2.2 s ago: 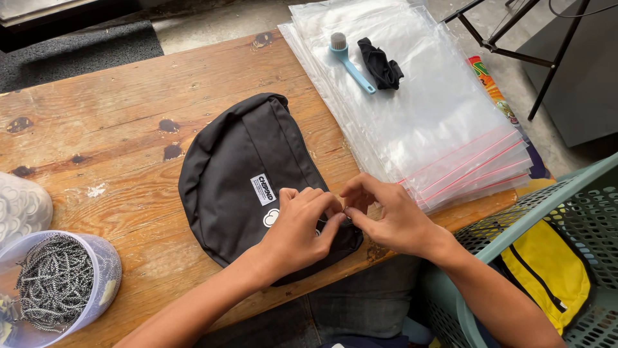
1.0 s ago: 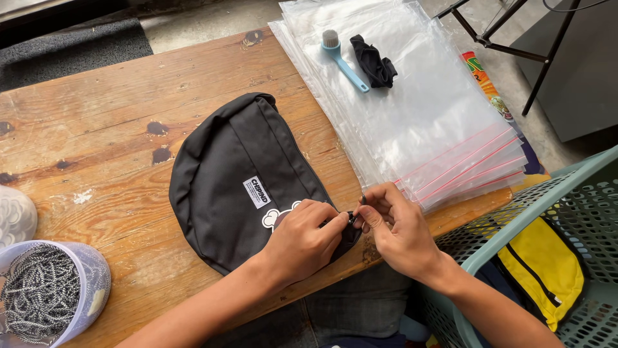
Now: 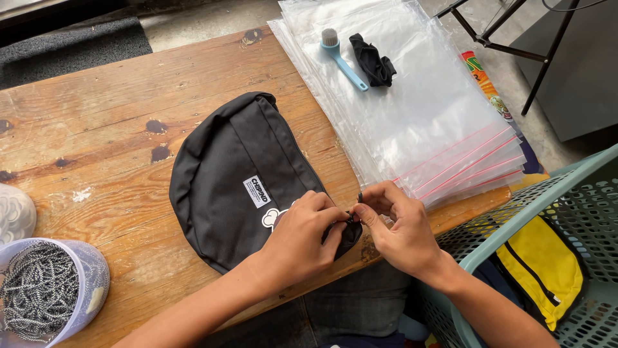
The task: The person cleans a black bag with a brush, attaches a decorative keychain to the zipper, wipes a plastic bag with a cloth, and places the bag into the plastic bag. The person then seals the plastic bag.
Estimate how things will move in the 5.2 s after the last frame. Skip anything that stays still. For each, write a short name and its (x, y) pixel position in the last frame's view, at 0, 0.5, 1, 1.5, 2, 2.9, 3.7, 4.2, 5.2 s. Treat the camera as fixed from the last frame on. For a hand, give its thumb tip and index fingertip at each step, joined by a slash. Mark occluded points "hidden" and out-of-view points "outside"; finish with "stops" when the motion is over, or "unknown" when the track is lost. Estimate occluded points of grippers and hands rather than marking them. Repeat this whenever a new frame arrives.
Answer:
skull-and-crossbones keychain: (286, 222) (286, 223) (287, 223) (286, 221) (287, 222) (305, 229) (316, 227) (320, 227) (325, 226)
left hand: (342, 226)/(343, 223) (347, 226)/(348, 216) (344, 220)/(343, 222) (344, 225)/(341, 228) (347, 220)/(347, 208) (306, 224)/(308, 219) (325, 220)/(331, 216) (334, 211)/(335, 209) (337, 222)/(335, 203)
right hand: (358, 203)/(358, 201) (351, 212)/(350, 204) (354, 220)/(352, 218) (352, 225)/(358, 226) (350, 228)/(363, 232) (369, 201)/(369, 209) (345, 214)/(344, 202) (345, 209)/(347, 196) (343, 213)/(335, 212)

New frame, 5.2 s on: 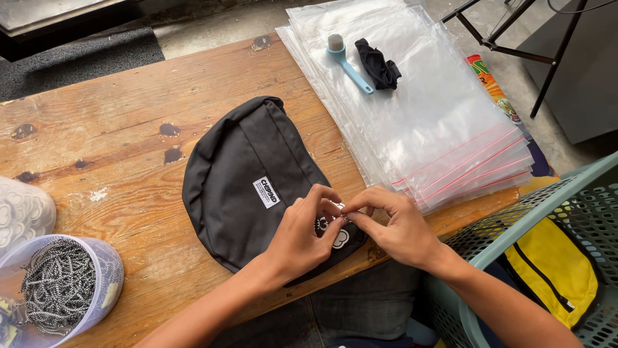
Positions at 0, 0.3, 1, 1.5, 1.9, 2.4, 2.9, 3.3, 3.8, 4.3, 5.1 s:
left hand: (342, 222)/(340, 203) (343, 222)/(340, 204) (341, 225)/(337, 205) (339, 221)/(341, 203) (342, 217)/(349, 218) (336, 221)/(338, 223) (342, 218)/(343, 220) (343, 220)/(347, 217) (343, 217)/(343, 222) stops
right hand: (349, 212)/(341, 211) (346, 223)/(338, 218) (348, 216)/(343, 219) (349, 216)/(352, 221) (348, 214)/(348, 217) (349, 214)/(350, 215) (347, 220)/(348, 225) (355, 214)/(354, 222) (347, 217)/(344, 219) (350, 217)/(348, 226) (353, 214)/(348, 217)

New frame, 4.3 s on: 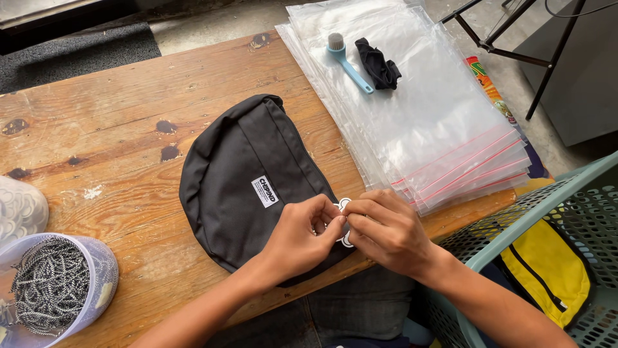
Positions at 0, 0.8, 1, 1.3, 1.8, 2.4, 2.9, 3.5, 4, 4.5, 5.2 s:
black zippered bag with white label: (254, 187) (255, 186) (254, 187) (254, 187) (254, 187) (253, 186) (252, 188) (249, 189) (243, 186) (319, 176) (529, 344)
skull-and-crossbones keychain: (338, 223) (341, 223) (340, 223) (339, 224) (342, 223) (346, 227) (340, 227) (295, 217) (273, 228) (265, 214) (487, 323)
left hand: (341, 219)/(340, 222) (343, 218)/(343, 221) (343, 217)/(342, 219) (343, 218)/(343, 223) (341, 213)/(345, 216) (356, 208)/(349, 213) (335, 212)/(336, 210) (342, 295)/(341, 262) (287, 292)/(290, 265) (215, 214)/(215, 205) (486, 315)/(487, 300)
right hand: (350, 216)/(349, 226) (353, 213)/(349, 217) (350, 216)/(346, 217) (352, 213)/(350, 221) (360, 210)/(358, 213) (362, 203)/(362, 207) (355, 210)/(352, 205) (309, 234)/(303, 193) (237, 135)/(226, 102) (403, 149)/(422, 162) outside

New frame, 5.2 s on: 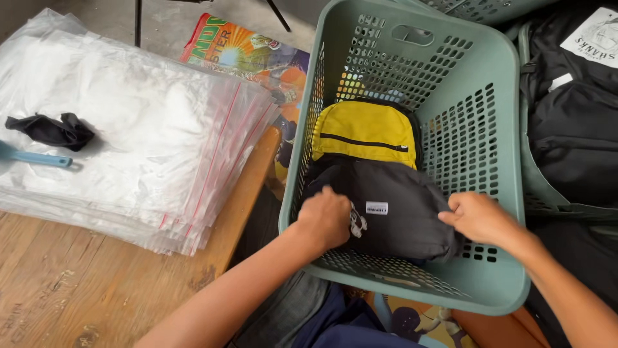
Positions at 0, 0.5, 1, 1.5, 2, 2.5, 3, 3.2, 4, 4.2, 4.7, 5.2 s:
black zippered bag with white label: (384, 208) (349, 214) stops
skull-and-crossbones keychain: (354, 221) (338, 234) (338, 234) (338, 234) (338, 234) hidden hidden hidden hidden hidden hidden hidden
small light-blue brush: (27, 157) (27, 157) (27, 157) (27, 157) (27, 157) (13, 184) (85, 127) (88, 171) (24, 297) outside outside (105, 152)
black cloth: (53, 130) (53, 130) (53, 130) (53, 130) (104, 103) (103, 112) stops
clear plastic zip bag: (130, 126) (130, 126) (129, 145) (112, 156) (107, 206) (94, 271) (12, 337) outside outside (55, 342) (31, 328) (16, 347)
left hand: (341, 223)/(339, 208) (198, 226)/(195, 204) (190, 211)/(192, 211) (167, 245)/(149, 245) (111, 308)/(89, 321) outside outside outside outside outside outside outside
right hand: (439, 215)/(464, 217) (306, 148)/(317, 139) (135, 157)/(141, 146) (117, 162)/(115, 142) (128, 114)/(116, 105) (30, 204)/(32, 183) (109, 133)/(99, 122) (118, 176)/(110, 168) (36, 310)/(38, 281) outside outside (121, 156)/(116, 145)

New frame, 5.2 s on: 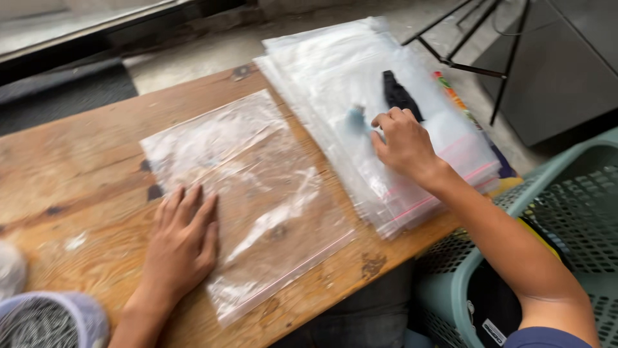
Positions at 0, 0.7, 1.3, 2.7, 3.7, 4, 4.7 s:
small light-blue brush: (363, 124) (357, 142) stops
black cloth: (400, 96) (268, 174) (227, 347) (216, 271) (261, 121) (248, 171) (256, 258)
left hand: (214, 227)/(216, 195) (191, 225)/(194, 201) (198, 234)/(199, 196) (245, 290)/(193, 209) (244, 298)/(212, 214) (241, 297)/(226, 220) (242, 302)/(244, 231)
right hand: (375, 134)/(376, 125) (286, 183)/(259, 165) (253, 336)/(241, 338) (236, 261)/(229, 260) (271, 140)/(268, 130) (259, 181)/(262, 173) (269, 277)/(264, 271)

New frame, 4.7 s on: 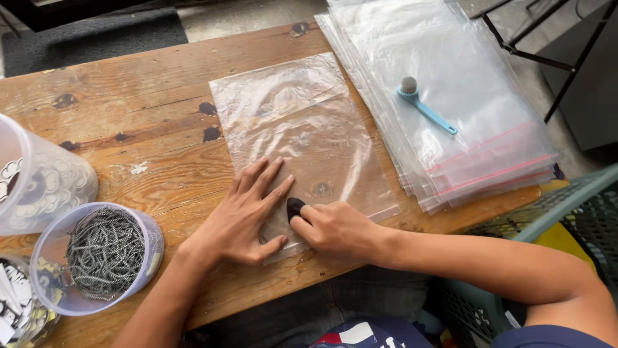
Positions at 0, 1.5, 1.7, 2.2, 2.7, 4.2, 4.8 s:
black cloth: (297, 209) (223, 69) (237, 121) (309, 58) (386, 125) (256, 268) (220, 139)
clear plastic zip bag: (299, 153) (299, 153) (299, 153) (299, 153) (318, 169) (287, 148) (287, 148)
left hand: (282, 245)/(292, 179) (271, 249)/(252, 162) (276, 237)/(254, 162) (280, 233)/(271, 169) (271, 184)/(275, 181) (236, 184)/(241, 147) (271, 246)/(220, 155)
right hand: (306, 229)/(302, 223) (233, 65)/(229, 60) (247, 123)/(249, 114) (319, 57)/(321, 57) (374, 123)/(359, 120) (275, 276)/(248, 265) (225, 148)/(221, 139)

